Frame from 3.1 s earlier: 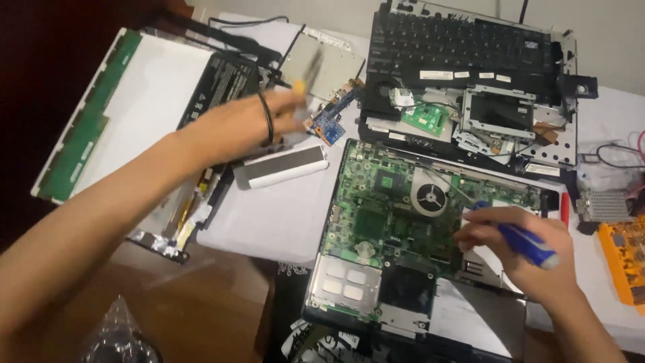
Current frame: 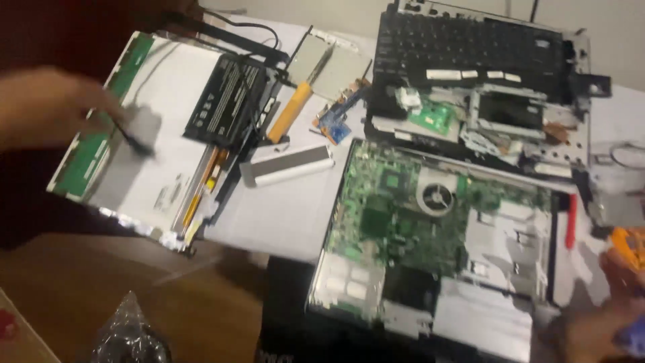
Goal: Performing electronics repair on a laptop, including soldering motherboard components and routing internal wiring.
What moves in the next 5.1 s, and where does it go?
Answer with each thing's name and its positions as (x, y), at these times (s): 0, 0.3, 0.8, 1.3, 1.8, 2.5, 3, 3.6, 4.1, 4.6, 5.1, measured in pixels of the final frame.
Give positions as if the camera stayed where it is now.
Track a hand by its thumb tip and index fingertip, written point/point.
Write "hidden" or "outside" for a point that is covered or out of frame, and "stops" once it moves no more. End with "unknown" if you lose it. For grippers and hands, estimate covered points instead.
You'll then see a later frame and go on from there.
blue-handled screwdriver: (635, 338) (583, 255) (478, 150) (495, 164) (464, 168) (480, 159) (481, 152) (479, 160) (490, 160) (536, 192) (492, 210)
black power cord with plug: (133, 141) (17, 117) stops
white and gray cleaning kit case: (289, 165) (289, 165) (289, 165) (289, 165) (214, 155) (214, 151) (262, 151) (355, 176) (408, 191) (281, 199) (195, 172)
left hand: (103, 125)/(127, 119) (183, 234)/(193, 197) (241, 207)/(245, 202) (8, 42)/(10, 76) (215, 163)/(205, 150) (224, 169)/(208, 150) (303, 202)/(281, 158) (383, 239)/(382, 191) (425, 235)/(419, 173) (319, 236)/(297, 171) (298, 160)/(285, 119)
right hand: (508, 337)/(534, 320) (562, 222)/(552, 206) (495, 131)/(462, 141) (514, 153)/(476, 158) (467, 185)/(449, 167) (476, 150)/(461, 152) (485, 135)/(470, 146) (485, 145)/(467, 151) (498, 140)/(472, 151) (564, 146)/(518, 192) (539, 186)/(475, 201)

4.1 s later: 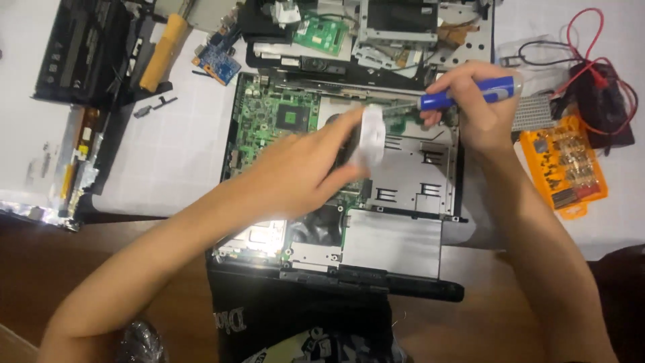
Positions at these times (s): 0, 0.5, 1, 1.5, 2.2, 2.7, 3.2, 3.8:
blue-handled screwdriver: (443, 99) (483, 126) (440, 148) (410, 161) (393, 158) (394, 157) (391, 155) (403, 168)
white and gray cleaning kit case: (367, 139) (217, 125) (153, 104) stops
black laptop cooling fan: (264, 20) (264, 20) (264, 20) (265, 9) (268, 11) (267, 17) (283, 27) (284, 29)
small wireless card with white label: (286, 12) (286, 12) (286, 12) (283, 8) (322, 36) stops
left hand: (365, 168)/(366, 107) (242, 150)/(223, 85) (239, 88)/(229, 46) (296, 36)/outside (281, 18)/outside (271, 40)/outside (277, 44)/outside (235, 93)/(235, 82)
right hand: (449, 74)/(427, 91) (505, 67)/(469, 130) (477, 111)/(426, 142) (399, 186)/(399, 149) (397, 180)/(397, 151) (396, 175)/(393, 148) (389, 170)/(388, 143) (442, 58)/(449, 31)

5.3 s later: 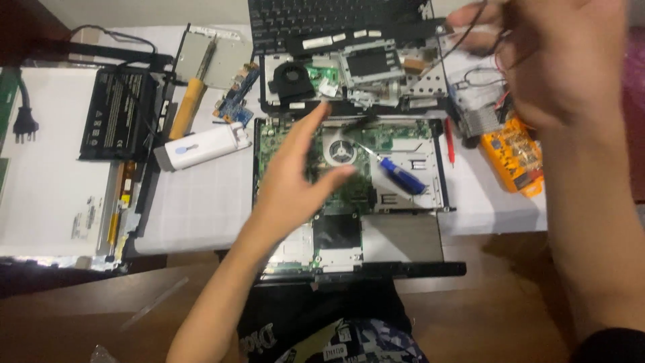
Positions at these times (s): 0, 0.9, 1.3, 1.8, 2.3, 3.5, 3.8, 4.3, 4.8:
black laptop speakers with cable: (466, 35) (284, 192) (325, 216) (396, 241) (440, 259) (452, 265) (450, 265) (447, 266) (452, 268)
left hand: (352, 168)/(328, 105) (296, 218)/(282, 177) (341, 236)/(335, 212) (407, 253)/(410, 230) (431, 267)/(441, 247) (441, 268)/(458, 258) (437, 269)/(453, 257) (439, 269)/(448, 262) (440, 277)/(457, 259)
right hand: outside (284, 154)/(279, 105) (339, 195)/(335, 148) (481, 244)/(473, 229) (453, 282)/(459, 256) (451, 276)/(460, 251) (450, 277)/(460, 252) (438, 280)/(448, 250) (460, 268)/(461, 260)

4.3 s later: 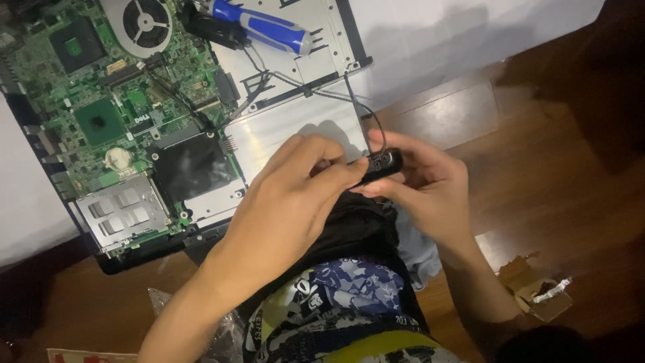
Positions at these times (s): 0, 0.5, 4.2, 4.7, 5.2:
black laptop speakers with cable: (374, 164) (375, 169) (363, 107) (354, 172) (355, 183)
left hand: (349, 180)/(359, 166) (352, 193)/(368, 160) (11, 202)/outside (245, 221)/(241, 214) (338, 209)/(330, 179)
right hand: (365, 187)/(375, 136) (381, 169)/(382, 156) (387, 48)/(385, 58) (380, 141)/(382, 136) (375, 154)/(380, 153)

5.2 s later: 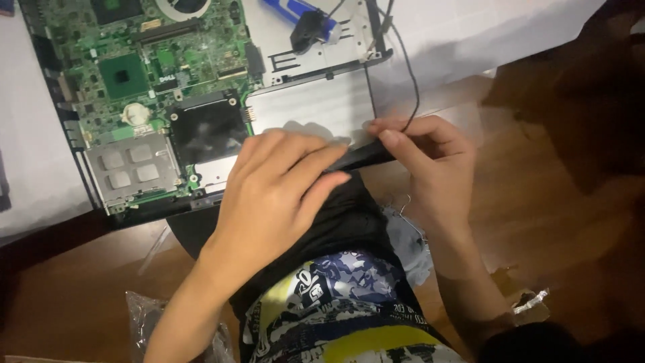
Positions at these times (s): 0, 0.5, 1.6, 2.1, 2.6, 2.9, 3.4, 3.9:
black laptop speakers with cable: (363, 155) (370, 150) (375, 149) (375, 147) (378, 149) (381, 148) (377, 145) (384, 147)
left hand: (346, 176)/(342, 148) (336, 161)/(342, 144) (352, 164)/(348, 148) (351, 169)/(355, 152) (363, 178)/(369, 143) (369, 178)/(367, 145) (346, 155)/(352, 124) (348, 168)/(366, 131)
right hand: (383, 133)/(387, 132) (409, 130)/(400, 124) (400, 132)/(404, 133) (397, 131)/(403, 135) (400, 136)/(381, 129) (405, 137)/(379, 132) (404, 136)/(382, 134) (412, 135)/(382, 128)

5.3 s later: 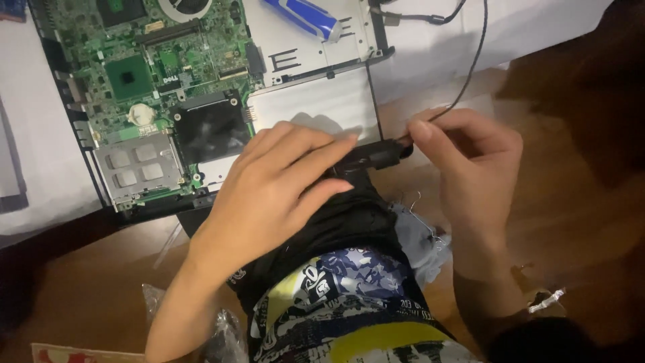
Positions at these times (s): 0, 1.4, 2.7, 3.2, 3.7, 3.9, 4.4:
black laptop speakers with cable: (373, 156) (346, 159) (343, 155) (341, 154) (359, 154) (359, 156) (353, 161)
left hand: (349, 185)/(354, 139) (312, 169)/(315, 142) (314, 165)/(327, 154) (314, 165)/(334, 155) (332, 179)/(336, 155) (331, 166)/(334, 159) (334, 185)/(336, 159)
right hand: (410, 125)/(411, 126) (357, 169)/(347, 145) (395, 150)/(340, 151) (351, 155)/(386, 165) (365, 156)/(361, 128) (380, 146)/(381, 123) (367, 156)/(363, 154)

